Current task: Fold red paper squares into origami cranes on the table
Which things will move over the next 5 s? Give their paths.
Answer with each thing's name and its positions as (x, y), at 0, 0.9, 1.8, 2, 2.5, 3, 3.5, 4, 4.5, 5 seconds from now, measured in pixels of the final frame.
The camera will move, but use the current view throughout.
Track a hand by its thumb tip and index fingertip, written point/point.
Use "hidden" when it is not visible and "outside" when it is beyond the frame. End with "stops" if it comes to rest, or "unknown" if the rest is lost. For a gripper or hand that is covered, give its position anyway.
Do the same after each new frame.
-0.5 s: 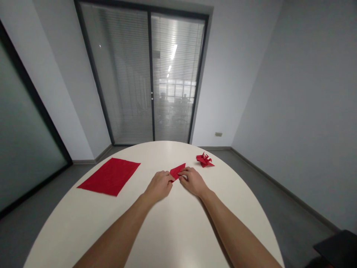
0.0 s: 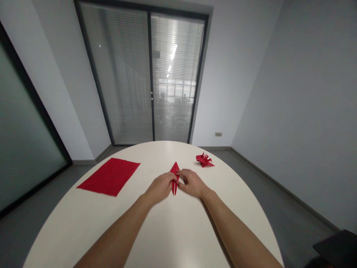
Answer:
left hand: (171, 183)/(178, 183) (169, 179)/(173, 176) (170, 179)/(173, 177) (170, 177)/(173, 177) (168, 178)/(174, 176) (169, 182)/(174, 174) (170, 182)/(171, 172) (164, 178)/(162, 169) (171, 180)/(172, 172) (170, 181)/(172, 172)
right hand: (179, 183)/(175, 177) (177, 189)/(171, 178) (180, 180)/(177, 181) (180, 178)/(177, 181) (182, 179)/(174, 179) (180, 179)/(173, 177) (173, 190)/(172, 173) (172, 190)/(172, 173) (172, 189)/(172, 173) (177, 183)/(177, 171)

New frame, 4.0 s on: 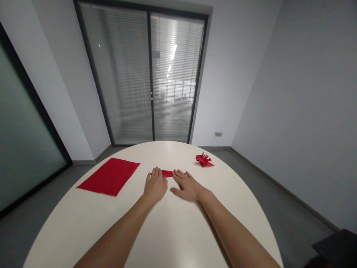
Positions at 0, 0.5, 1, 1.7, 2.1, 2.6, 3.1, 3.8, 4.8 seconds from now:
partly folded red origami paper: (169, 173) (171, 174) (170, 174) (169, 175) (171, 176) (173, 177) (173, 179) stops
left hand: (164, 178)/(161, 169) (170, 181)/(171, 172) (169, 181)/(171, 173) (167, 179)/(171, 174) (171, 179)/(173, 176) (172, 180)/(175, 179) (172, 178)/(174, 180) (172, 178)/(172, 180) (169, 176)/(171, 173)
right hand: (171, 190)/(171, 173) (171, 189)/(172, 173) (176, 184)/(176, 171) (176, 183)/(176, 184) (176, 183)/(175, 182) (176, 183)/(174, 182) (178, 180)/(176, 183) (179, 181)/(174, 180) (175, 186)/(174, 179)

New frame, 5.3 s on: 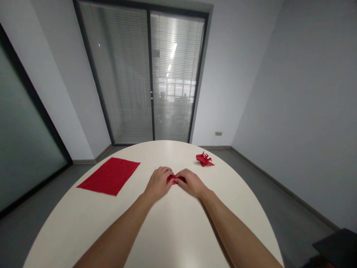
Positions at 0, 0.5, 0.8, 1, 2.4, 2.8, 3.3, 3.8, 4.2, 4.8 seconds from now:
left hand: (172, 178)/(174, 177) (170, 179)/(173, 181) (171, 179)/(174, 180) (168, 178)/(173, 178) (171, 182)/(176, 178) (174, 184)/(178, 180) (176, 187)/(177, 179) (172, 184)/(176, 178) (169, 183)/(176, 177) (173, 182)/(176, 178)
right hand: (176, 180)/(175, 180) (177, 181)/(174, 182) (177, 181)/(174, 183) (179, 180)/(173, 181) (182, 186)/(172, 179) stops

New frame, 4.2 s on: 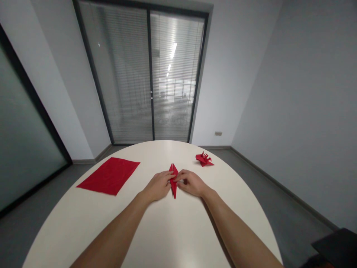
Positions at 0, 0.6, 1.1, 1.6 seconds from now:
left hand: (170, 183)/(177, 177) (173, 182)/(177, 177) (179, 190)/(176, 177) (178, 189)/(177, 176)

